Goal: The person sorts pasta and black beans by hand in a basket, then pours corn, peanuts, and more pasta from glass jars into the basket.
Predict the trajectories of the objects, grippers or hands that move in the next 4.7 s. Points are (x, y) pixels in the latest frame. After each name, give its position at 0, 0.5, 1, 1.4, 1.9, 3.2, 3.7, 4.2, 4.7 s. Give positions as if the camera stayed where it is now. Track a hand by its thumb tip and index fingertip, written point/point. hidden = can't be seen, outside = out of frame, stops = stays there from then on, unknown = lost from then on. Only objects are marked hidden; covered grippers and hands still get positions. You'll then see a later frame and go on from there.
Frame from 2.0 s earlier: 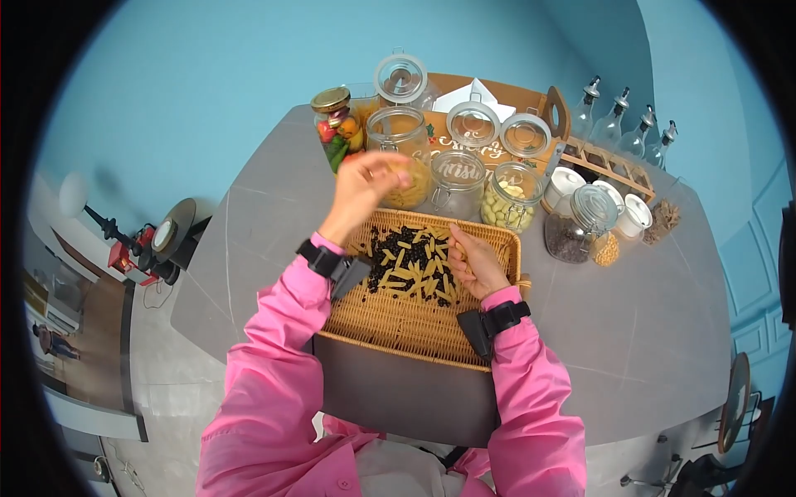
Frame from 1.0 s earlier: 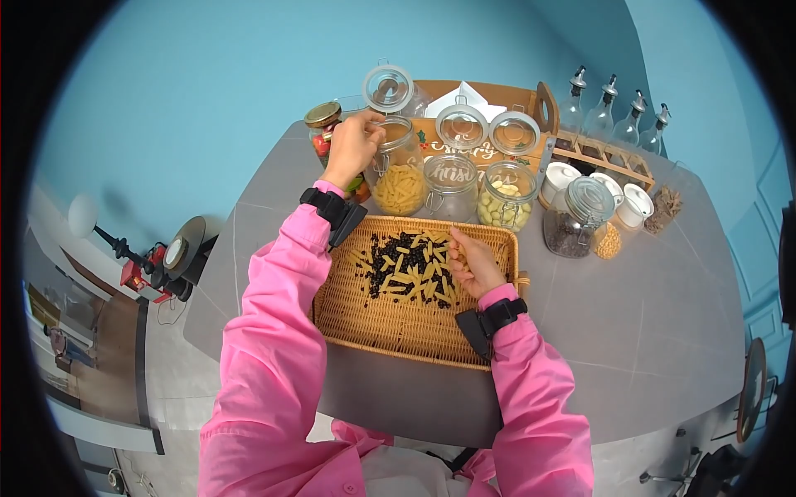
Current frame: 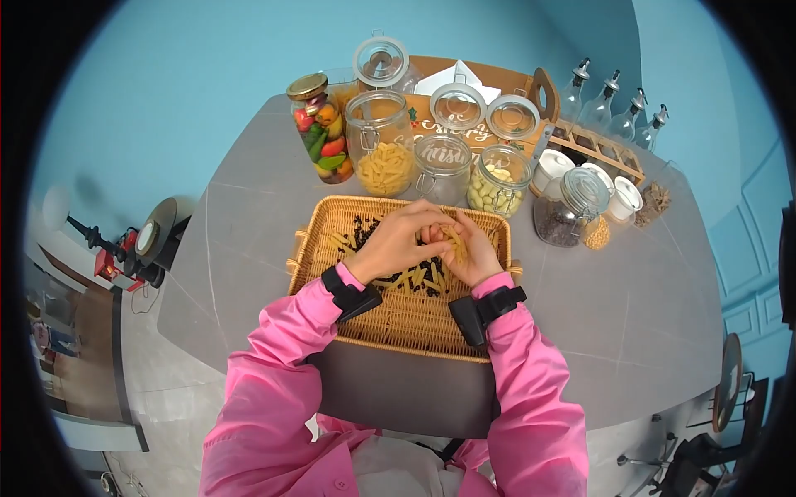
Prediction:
handful of penne pasta: (453, 239) (447, 246) (440, 241) (437, 240) (438, 241) (435, 234) (447, 240) (447, 240) (440, 241)
left hand: (445, 246)/(454, 224) (453, 270)/(456, 226) (438, 245)/(447, 227) (433, 245)/(441, 228) (433, 247)/(442, 231) (427, 232)/(432, 216) (379, 107)/(381, 92) (379, 115)/(391, 103) (437, 259)/(447, 225)
right hand: (462, 209)/(438, 220) (462, 206)/(431, 220) (458, 206)/(422, 215) (456, 205)/(421, 215) (455, 204)/(423, 215) (457, 208)/(428, 217) (449, 215)/(432, 223) (447, 215)/(433, 224) (465, 200)/(421, 214)

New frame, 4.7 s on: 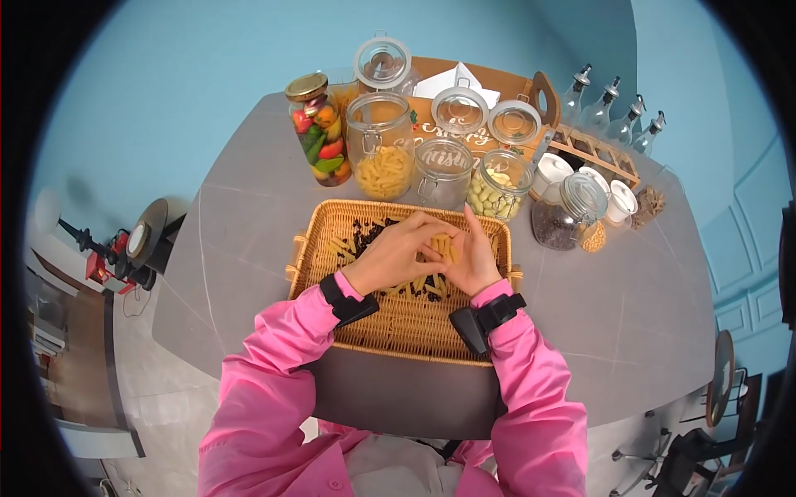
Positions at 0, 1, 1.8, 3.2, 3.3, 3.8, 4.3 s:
left hand: (441, 265)/(451, 232) (423, 251)/(429, 234) (417, 227)/(426, 215) (445, 232)/(457, 217) (451, 260)/(462, 244) (439, 258)/(450, 247) (371, 119)/(373, 111)
right hand: (468, 207)/(423, 220) (447, 213)/(414, 229) (450, 212)/(418, 224) (467, 207)/(427, 219) (470, 207)/(426, 220) (466, 205)/(418, 221) (400, 265)/(413, 232)

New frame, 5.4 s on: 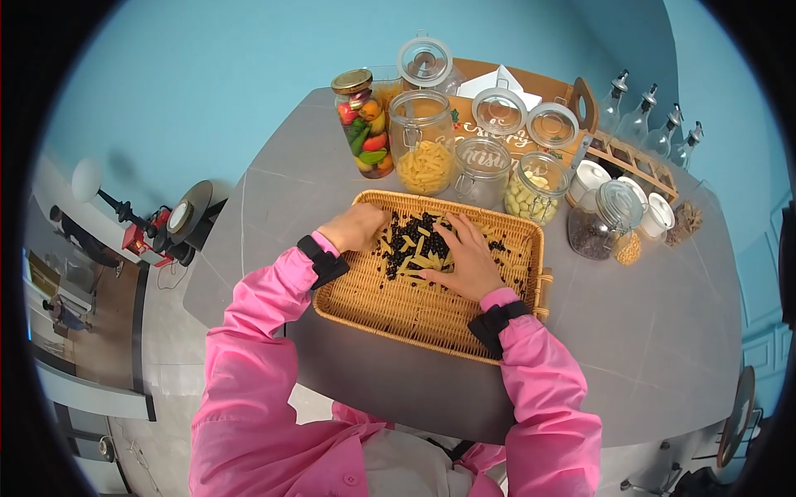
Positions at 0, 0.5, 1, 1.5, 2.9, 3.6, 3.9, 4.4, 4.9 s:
left hand: (371, 240)/(375, 228) (371, 235)/(373, 229) (406, 103)/(406, 89) (400, 174)/(409, 167) (441, 226)/(441, 216) (444, 228)/(443, 219) (445, 230)/(443, 222) (442, 226)/(440, 215) (433, 216)/(432, 205)
right hand: (424, 274)/(440, 224) (425, 273)/(441, 224) (426, 274)/(440, 226) (433, 256)/(445, 222) (450, 226)/(454, 219) (460, 220)/(458, 219) (461, 220)/(463, 219) (470, 212)/(469, 215) (468, 231)/(473, 222)

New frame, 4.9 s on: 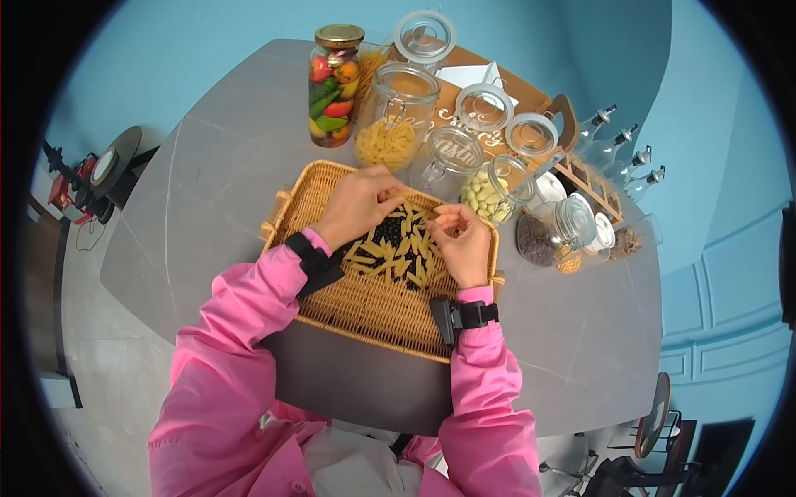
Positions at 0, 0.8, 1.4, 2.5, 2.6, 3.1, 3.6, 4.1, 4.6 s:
small bunch of penne pasta: (398, 195) (392, 213) hidden hidden hidden hidden hidden hidden (390, 221)
handful of penne pasta: hidden hidden hidden hidden hidden (463, 237) (456, 242) (441, 242) (440, 237)
left hand: (398, 203)/(399, 191) (385, 217)/(389, 208) (386, 219)/(393, 205) (383, 225)/(388, 218) stops
right hand: (431, 225)/(437, 216) (468, 261)/(470, 248) (465, 243)/(466, 237) (463, 249)/(464, 233) (462, 249)/(462, 236) (457, 249)/(460, 237) (448, 255)/(451, 246) (433, 255)/(438, 249) (431, 237)/(430, 232)

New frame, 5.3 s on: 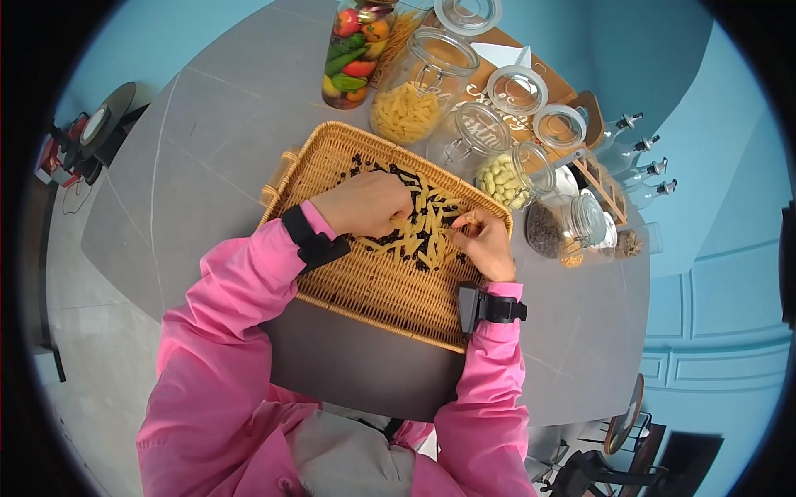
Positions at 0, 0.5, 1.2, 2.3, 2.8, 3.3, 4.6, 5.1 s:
small bunch of penne pasta: (398, 217) (406, 190) (407, 186) (408, 189) (406, 187) (407, 182) hidden hidden
handful of penne pasta: (470, 227) (465, 223) hidden (450, 237) (459, 223) (454, 223) hidden (449, 218)
left hand: (382, 224)/(385, 217) (415, 207)/(413, 197) (418, 204)/(409, 190) (414, 204)/(407, 191) (414, 203)/(406, 191) (417, 197)/(415, 186) (462, 69)/(467, 52) (449, 182)/(455, 198)
right hand: (455, 235)/(459, 227) (453, 230)/(458, 225) (429, 244)/(461, 258) (433, 236)/(447, 243) (444, 222)/(455, 219) (439, 219)/(449, 214) (445, 207)/(451, 224) (459, 200)/(444, 209)

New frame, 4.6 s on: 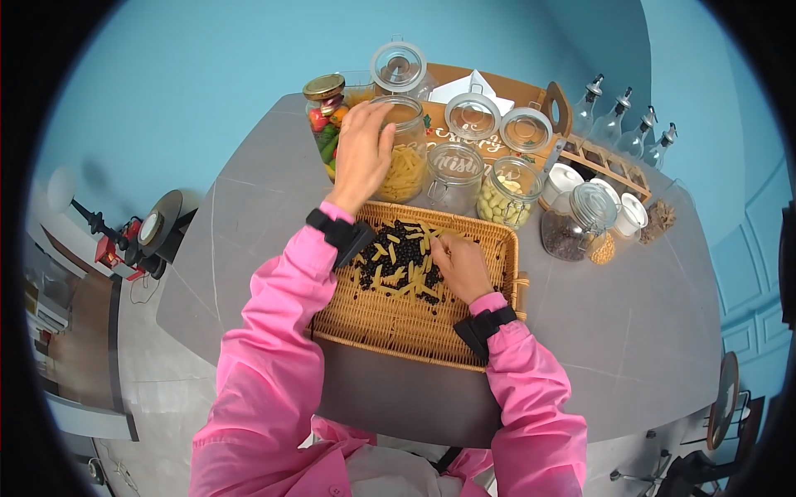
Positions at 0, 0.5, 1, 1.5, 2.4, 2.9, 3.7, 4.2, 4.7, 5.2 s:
handful of penne pasta: hidden (441, 250) (423, 253) (419, 253) (419, 249) (420, 251) hidden hidden hidden hidden
left hand: (393, 126)/(392, 111) (423, 219)/(441, 231) (411, 218)/(435, 244) (406, 215)/(439, 239) (405, 216)/(437, 238) (409, 219)/(437, 242) (394, 208)/(399, 221) (387, 97)/(393, 120) (414, 105)/(405, 110) (409, 100)/(406, 102)
right hand: (435, 241)/(448, 255) (445, 232)/(435, 243) (410, 254)/(416, 245) (408, 264)/(413, 242) (431, 249)/(437, 244) (433, 253)/(434, 246) (410, 273)/(419, 241) (398, 310)/(396, 247) (399, 309)/(398, 248) (403, 291)/(402, 248)

